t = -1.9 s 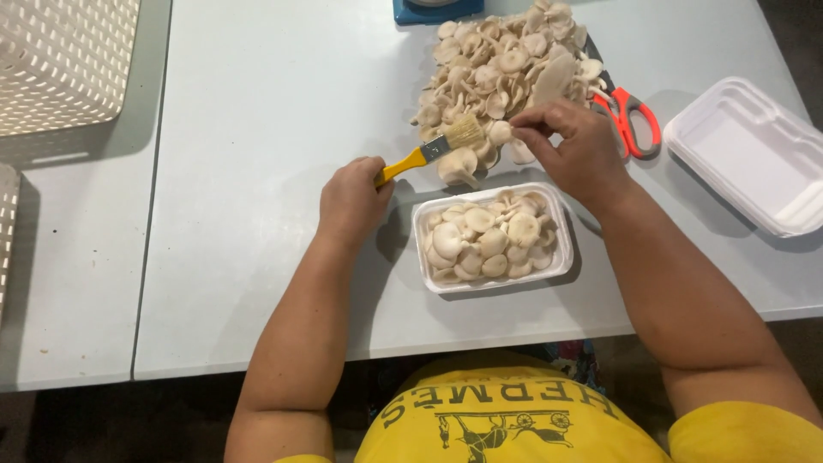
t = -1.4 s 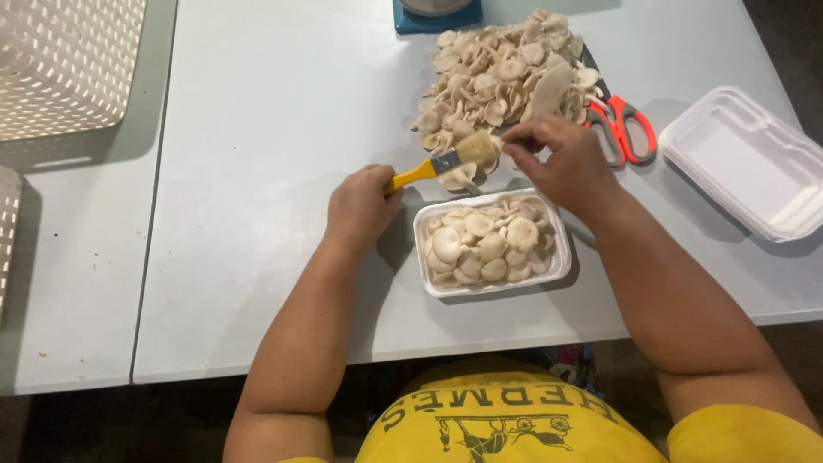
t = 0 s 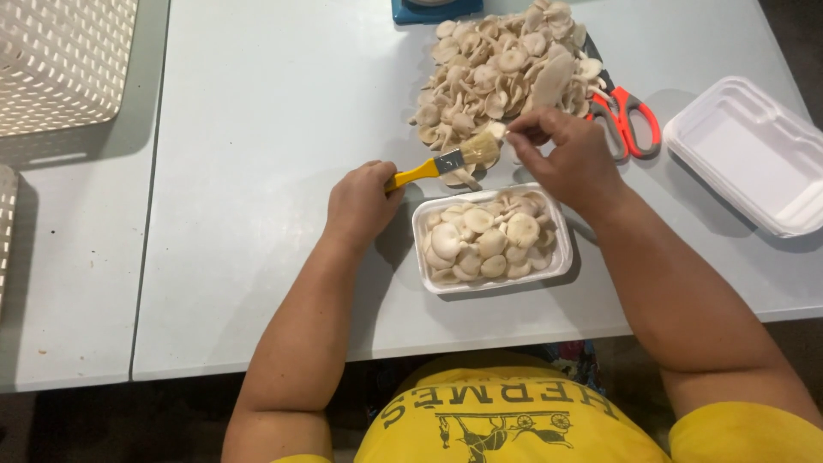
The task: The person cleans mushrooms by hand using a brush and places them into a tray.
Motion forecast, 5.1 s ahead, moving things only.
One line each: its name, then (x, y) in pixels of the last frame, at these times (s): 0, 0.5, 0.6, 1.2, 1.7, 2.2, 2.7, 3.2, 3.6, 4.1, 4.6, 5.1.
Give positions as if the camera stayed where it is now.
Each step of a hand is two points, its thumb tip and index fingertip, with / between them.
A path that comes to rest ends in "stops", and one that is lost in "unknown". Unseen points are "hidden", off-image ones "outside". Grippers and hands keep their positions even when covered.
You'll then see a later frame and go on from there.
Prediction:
yellow-handled brush: (436, 166) (439, 167) (440, 168) (437, 165) (423, 153) (429, 160) (439, 169) (421, 154) (422, 156) (423, 158) (424, 159) (420, 154)
small white oyster mushroom: (495, 131) (494, 135) (492, 135) (497, 135) (500, 135) (495, 140) (496, 152) (498, 164) (502, 201) (500, 212) (502, 203) (502, 203)
right hand: (508, 141)/(509, 132) (502, 145)/(504, 137) (500, 145)/(502, 138) (504, 148)/(503, 140) (519, 137)/(519, 127) (510, 147)/(509, 138) (504, 154)/(501, 144) (519, 161)/(519, 152) (508, 197)/(507, 191) (500, 204)/(505, 199) (517, 169)/(517, 163) (524, 139)/(516, 121)

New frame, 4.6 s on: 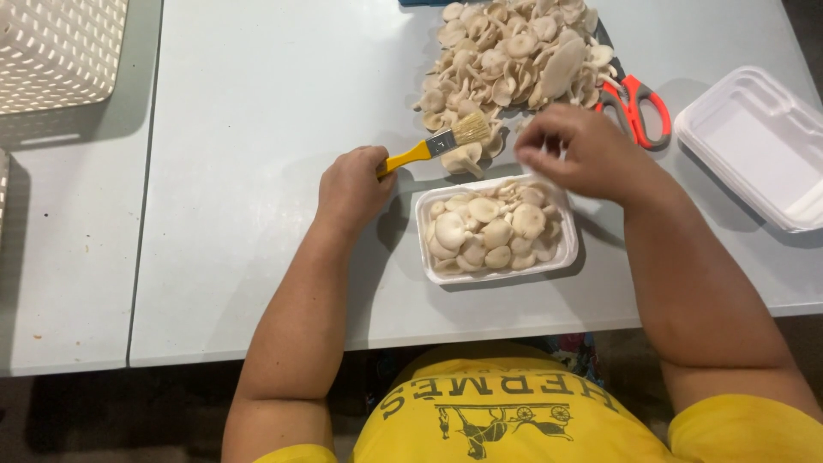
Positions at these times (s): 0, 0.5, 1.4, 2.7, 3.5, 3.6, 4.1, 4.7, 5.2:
yellow-handled brush: (428, 148) (424, 142) (435, 138) (432, 137) (424, 134) (437, 142) (421, 132) (431, 138) (448, 151)
flat oval white oyster mushroom: (529, 135) (528, 136) (492, 135) (499, 122) (509, 104) (502, 105) (515, 99) (516, 97) (507, 107)
left hand: (385, 176)/(385, 177) (381, 172)/(383, 174) (387, 169)/(383, 167) (387, 165)/(386, 163) (383, 166)/(379, 163) (392, 168)/(392, 166) (377, 164)/(376, 162) (390, 170)/(388, 166) (402, 176)/(400, 174)
right hand: (524, 160)/(524, 154) (531, 129)/(523, 110) (497, 133)/(494, 130) (516, 125)/(522, 115) (521, 116)/(523, 99) (513, 122)/(515, 105) (525, 114)/(528, 98) (521, 113)/(531, 96) (513, 118)/(522, 106)

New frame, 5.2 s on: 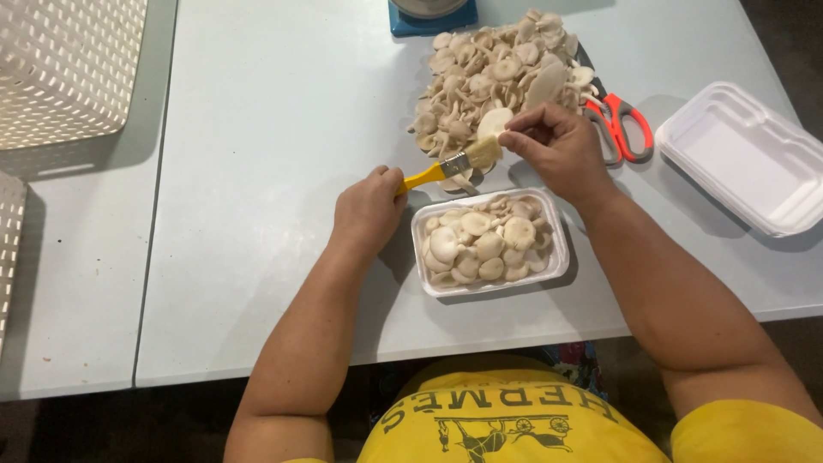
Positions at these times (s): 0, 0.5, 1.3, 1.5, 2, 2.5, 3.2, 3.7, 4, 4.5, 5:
yellow-handled brush: (442, 170) (432, 162) (428, 161) (449, 177) (436, 167) (430, 165) (430, 164) (441, 173) (425, 163) (439, 170) (421, 158)
flat oval white oyster mushroom: (494, 127) (509, 113) (517, 123) (496, 141) (508, 136) (512, 129) (506, 131) (488, 144) (506, 134) (488, 145) (517, 125)
left hand: (399, 194)/(397, 192) (395, 195)/(392, 192) (388, 192)/(383, 192) (406, 199)/(401, 200) (393, 195)/(391, 195) (388, 193)/(388, 193) (390, 194)/(389, 194) (399, 198)/(399, 196) (383, 194)/(381, 192) (396, 194)/(395, 194) (382, 189)/(380, 189)
right hand: (501, 137)/(509, 125) (517, 130)/(527, 112) (528, 145)/(537, 126) (513, 163)/(519, 145) (525, 154)/(531, 138) (526, 148)/(531, 131) (521, 149)/(527, 131) (505, 164)/(509, 145) (523, 149)/(527, 132) (501, 168)/(504, 151) (532, 140)/(538, 121)

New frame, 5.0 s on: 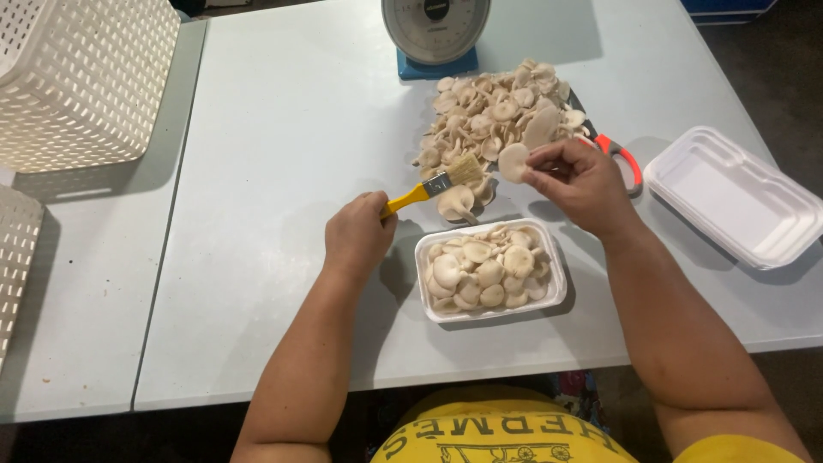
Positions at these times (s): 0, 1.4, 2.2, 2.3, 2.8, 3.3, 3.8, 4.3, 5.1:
yellow-handled brush: (424, 190) (417, 189) (417, 185) (423, 190) (429, 193) (445, 203) (438, 202) (430, 197) (424, 194)
flat oval white oyster mushroom: (514, 162) (509, 166) (503, 175) (506, 172) (501, 174) (489, 179) (502, 173) (514, 163) (517, 179)
left hand: (387, 218)/(385, 218) (379, 218)/(377, 218) (381, 216)/(380, 218) (386, 217)/(383, 219) (391, 219)/(390, 219) (405, 223)/(403, 222) (398, 223)/(396, 223) (390, 220)/(389, 222) (383, 219)/(381, 220)
right hand: (529, 176)/(534, 159) (524, 176)/(529, 160) (518, 183)/(520, 167) (522, 180)/(524, 165) (514, 183)/(517, 167) (503, 192)/(505, 175) (517, 184)/(520, 166) (527, 174)/(530, 157) (528, 176)/(533, 161)

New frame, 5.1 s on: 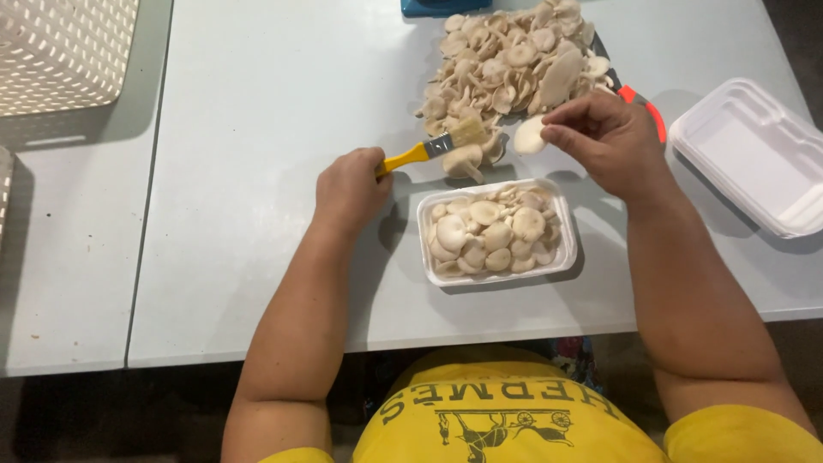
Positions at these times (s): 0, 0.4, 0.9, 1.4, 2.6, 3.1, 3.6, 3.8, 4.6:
yellow-handled brush: (426, 150) (428, 155) (425, 154) (415, 143) (436, 155) (436, 151) (435, 148) (444, 154) (443, 154)
flat oval white oyster mushroom: (530, 135) (504, 195) (505, 205) stops
cupped cream oyster mushroom with stem: (462, 161) (462, 161) (462, 161) (462, 161) (514, 122) (501, 144) (501, 125) (499, 121) (509, 99)
left hand: (381, 177)/(379, 178) (386, 182)/(386, 180) (381, 183)/(382, 179) (376, 175)/(376, 176) (397, 180)/(396, 180) (395, 179)/(393, 180) (393, 178)/(388, 178) (398, 182)/(398, 181) (400, 182)/(398, 181)
right hand: (542, 131)/(549, 114) (522, 198)/(522, 186) (522, 191)/(522, 178) (494, 145)/(479, 179) (532, 123)/(537, 102) (518, 130)/(516, 112) (523, 131)/(527, 107) (521, 134)/(523, 112) (519, 136)/(529, 115)

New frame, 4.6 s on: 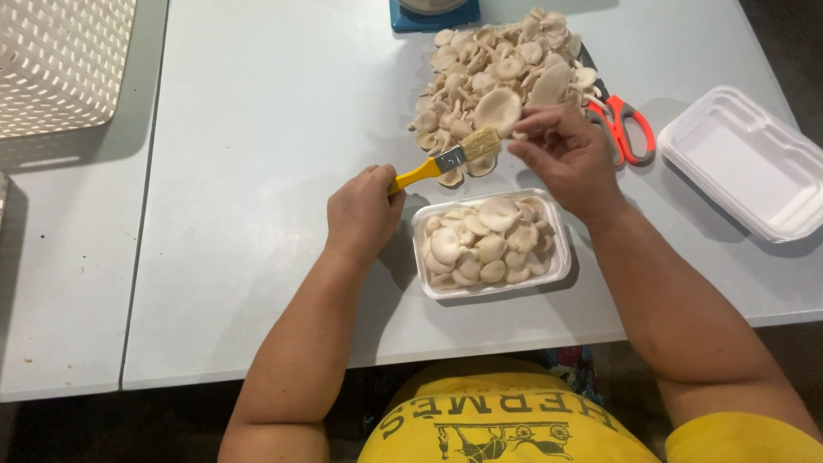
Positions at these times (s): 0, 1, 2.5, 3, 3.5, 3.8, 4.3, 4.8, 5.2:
yellow-handled brush: (437, 165) (432, 171) (420, 164) (424, 166) (438, 174) (420, 166) (439, 179) (426, 170) (421, 164)
cupped cream oyster mushroom with stem: (498, 112) (521, 104) (511, 120) (503, 126) (486, 148) (504, 132) (487, 149) (493, 144) (497, 143)
right hand: (510, 147)/(520, 126) (530, 129)/(540, 109) (528, 139)/(533, 118) (519, 146)/(522, 128) (506, 159)/(508, 142) (521, 147)/(526, 126) (509, 158)/(512, 141) (514, 155)/(515, 135) (516, 154)/(518, 135)

